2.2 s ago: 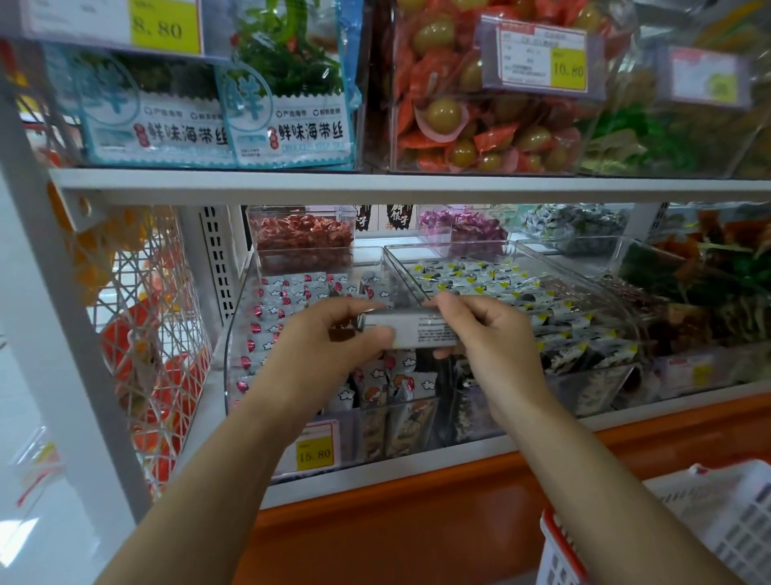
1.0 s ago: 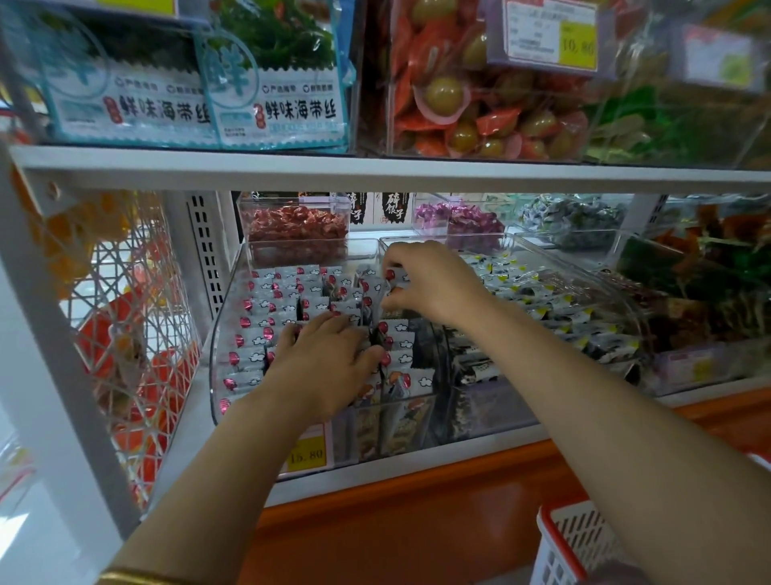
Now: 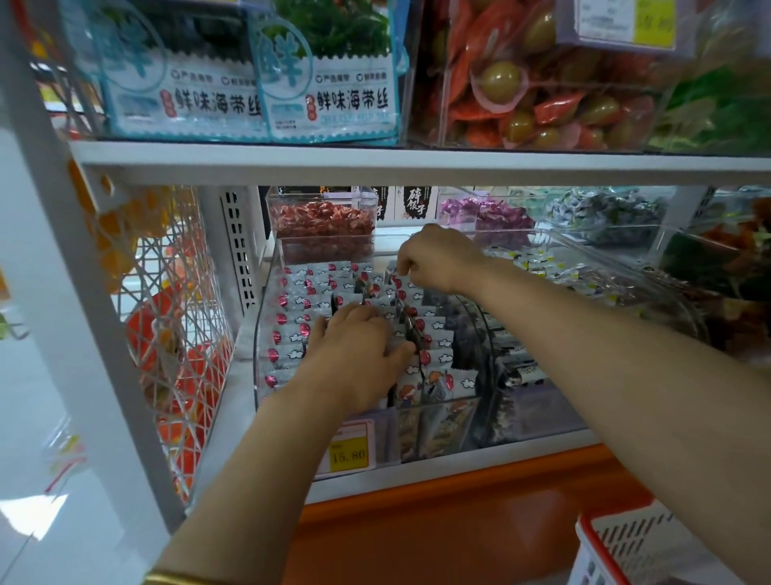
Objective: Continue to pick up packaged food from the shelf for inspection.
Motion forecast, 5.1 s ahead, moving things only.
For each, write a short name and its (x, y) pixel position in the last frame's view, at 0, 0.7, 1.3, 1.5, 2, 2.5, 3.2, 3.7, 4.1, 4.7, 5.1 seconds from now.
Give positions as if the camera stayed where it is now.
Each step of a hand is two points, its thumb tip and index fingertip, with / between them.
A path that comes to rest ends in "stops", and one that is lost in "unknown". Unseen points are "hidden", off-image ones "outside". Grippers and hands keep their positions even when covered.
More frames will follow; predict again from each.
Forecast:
small cartoon-printed snack bar packet: (401, 282) (445, 264) (438, 297) (441, 299) (444, 307) (438, 316) (449, 342) (444, 337) (454, 340) (443, 303) (417, 272)
left hand: (408, 337)/(389, 328) (385, 290)/(371, 261) (384, 301)/(389, 307) (397, 306)/(401, 295) (408, 318)/(409, 280) (408, 320)/(415, 287) (421, 321)/(429, 337) (431, 336)/(435, 324) (417, 331)/(434, 315) (401, 279)/(406, 280) (410, 325)/(393, 296)
right hand: (412, 267)/(398, 269) (468, 237)/(481, 243) (499, 288)/(489, 297) (498, 290)/(491, 296) (504, 282)/(487, 286) (474, 303)/(477, 293) (471, 303)/(468, 325) (467, 304)/(464, 318) (488, 317)/(475, 330) (461, 296)/(466, 264) (422, 264)/(432, 247)

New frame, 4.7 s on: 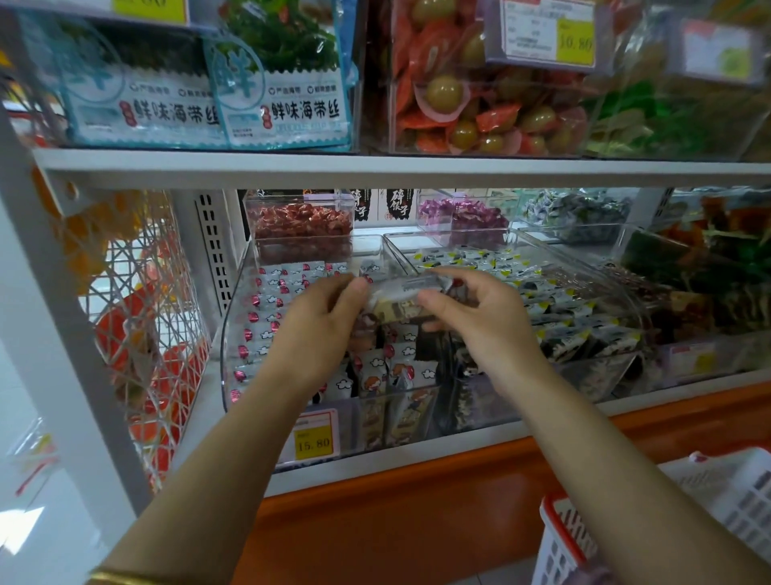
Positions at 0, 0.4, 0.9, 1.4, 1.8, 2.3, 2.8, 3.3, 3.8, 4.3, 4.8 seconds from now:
small cartoon-printed snack bar packet: (404, 299) (384, 271) (370, 291) hidden hidden hidden hidden hidden hidden hidden hidden
small cartoon-printed snack bar packet: hidden hidden hidden (368, 285) (383, 257) (401, 296) (401, 305) (402, 303) (401, 307) (420, 309) (420, 309)
left hand: (362, 277)/(369, 279) (376, 321)/(362, 295) (371, 319)/(363, 298) (368, 320)/(365, 298) (355, 310)/(354, 301) (346, 296)/(361, 309) (337, 293)/(349, 326) (339, 295)/(339, 311) (345, 288)/(344, 315) (374, 298)/(373, 306) (363, 292)/(358, 310)
right hand: (419, 292)/(425, 263) (388, 263)/(398, 247) (386, 284)/(372, 291) (378, 271)/(375, 273) (402, 227)/(403, 227) (453, 291)/(448, 296) (462, 298)/(457, 303) (464, 302)/(443, 299) (451, 310)/(447, 303) (464, 299)/(465, 309) (471, 296)/(479, 315)

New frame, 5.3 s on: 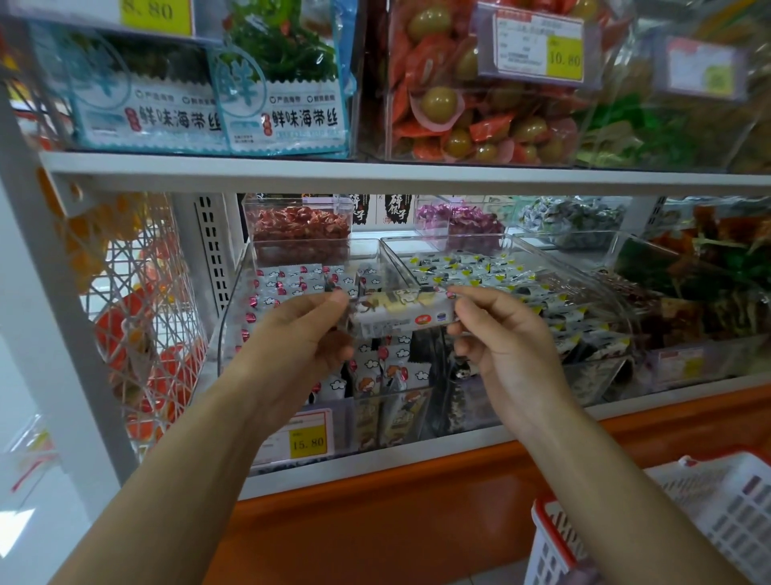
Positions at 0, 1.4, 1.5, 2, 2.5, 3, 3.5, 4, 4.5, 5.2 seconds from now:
small cartoon-printed snack bar packet: (400, 312) (409, 340) (404, 341) (413, 338) (419, 286) (370, 276) hidden hidden hidden hidden
small cartoon-printed snack bar packet: hidden hidden hidden hidden hidden hidden hidden (362, 272) (416, 284) (419, 301)
left hand: (347, 297)/(361, 307) (380, 322)/(375, 335) (374, 316)/(367, 338) (376, 328)/(381, 311) (371, 294)/(369, 283) (368, 317)/(361, 299) (363, 319)/(361, 302) (362, 318)/(355, 307) (364, 290)/(359, 275) (359, 296)/(368, 319)
right hand: (454, 306)/(447, 294) (441, 310)/(435, 326) (437, 310)/(430, 327) (446, 312)/(438, 332) (440, 280)/(437, 274) (366, 277)/(365, 248) (375, 249)/(357, 252) (378, 246)/(375, 245) (466, 272)/(462, 279) (473, 303)/(468, 303)

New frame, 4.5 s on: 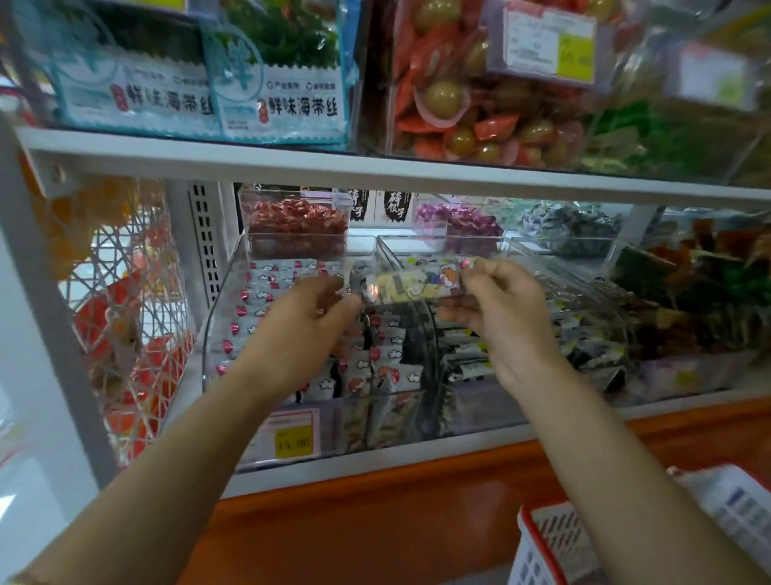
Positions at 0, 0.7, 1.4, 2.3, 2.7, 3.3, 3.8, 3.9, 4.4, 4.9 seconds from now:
small cartoon-printed snack bar packet: (411, 283) (412, 302) (421, 318) (422, 334) (423, 346) (419, 343) (428, 348) (427, 347) (407, 347) (410, 310)
left hand: (356, 288)/(353, 273) (351, 294)/(360, 318) (374, 316)/(368, 309) (379, 316)/(392, 307) (395, 328)/(384, 336) (386, 327)/(392, 309) (379, 335)/(400, 329) (373, 333)/(393, 330) (355, 307)/(354, 332) (366, 298)/(379, 308)
right hand: (462, 273)/(458, 280) (468, 305)/(462, 306) (457, 305)/(460, 305) (444, 317)/(447, 319) (446, 312)/(444, 329) (446, 323)/(444, 334) (454, 326)/(452, 332) (460, 328)/(451, 335) (442, 329)/(437, 339) (457, 305)/(440, 304)

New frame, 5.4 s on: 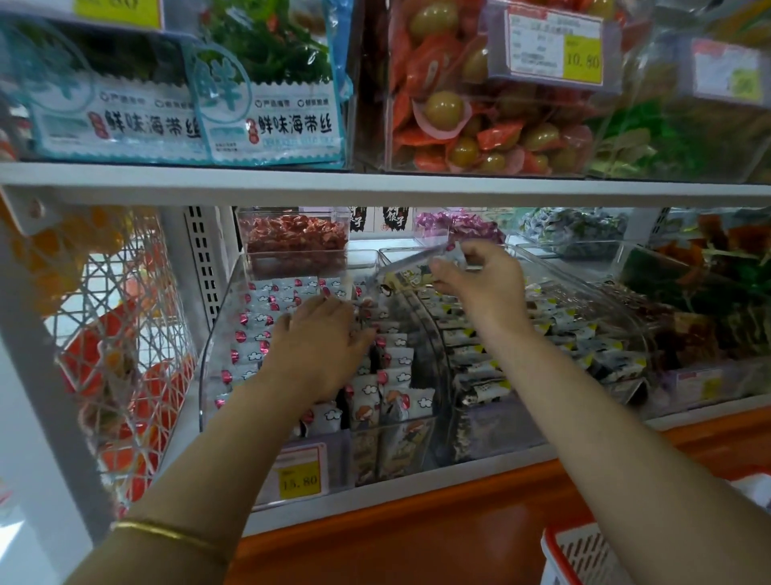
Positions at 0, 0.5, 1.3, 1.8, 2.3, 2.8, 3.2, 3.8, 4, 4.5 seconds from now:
small cartoon-printed snack bar packet: (418, 265) (368, 296) hidden hidden hidden hidden hidden hidden hidden hidden
small cartoon-printed snack bar packet: hidden hidden (360, 291) (398, 300) (409, 324) (408, 327) (411, 338) (427, 356) (419, 364) (416, 347)
left hand: (369, 324)/(349, 308) (369, 333)/(354, 310) (364, 329)/(350, 330) (349, 302)/(356, 308) (336, 311)/(342, 334) (349, 310)/(348, 324) (366, 313)/(363, 333) (389, 352)/(395, 320) (391, 337)/(381, 350) (388, 336)/(391, 335)
right hand: (430, 261)/(435, 258) (363, 292)/(367, 282) (367, 279)/(370, 270) (438, 290)/(455, 299) (478, 331)/(463, 328) (466, 334)/(460, 325) (460, 335)/(457, 322) (459, 329)/(459, 349) (453, 331)/(451, 360) (455, 328)/(445, 328)

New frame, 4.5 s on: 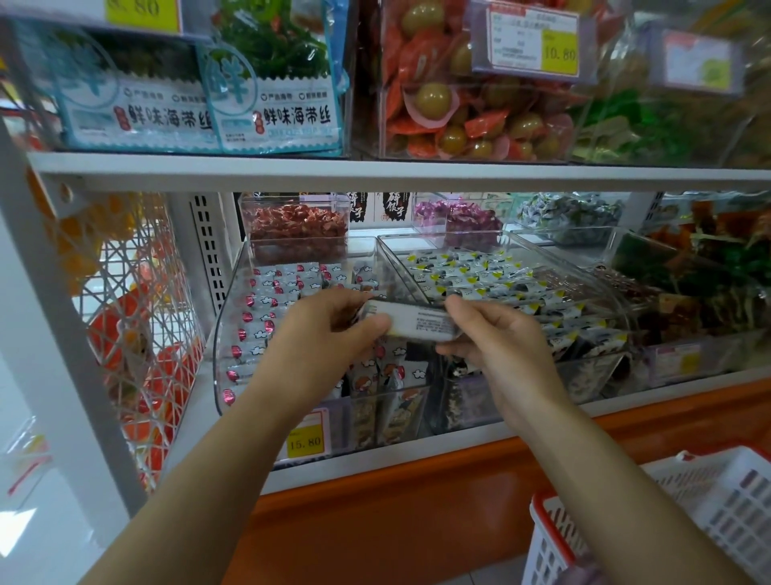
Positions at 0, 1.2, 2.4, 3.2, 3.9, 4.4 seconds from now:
small cartoon-printed snack bar packet: (408, 321) (374, 248) hidden hidden hidden hidden
left hand: (383, 310)/(385, 310) (375, 289)/(373, 299) (359, 296)/(350, 307) (335, 298)/(347, 309) (330, 283)/(337, 301) (341, 284)/(335, 286)
right hand: (444, 303)/(435, 303) (384, 235)/(391, 220) (365, 258)/(370, 259) (431, 281)/(430, 289) (437, 285)/(441, 291) (446, 285)/(440, 292)

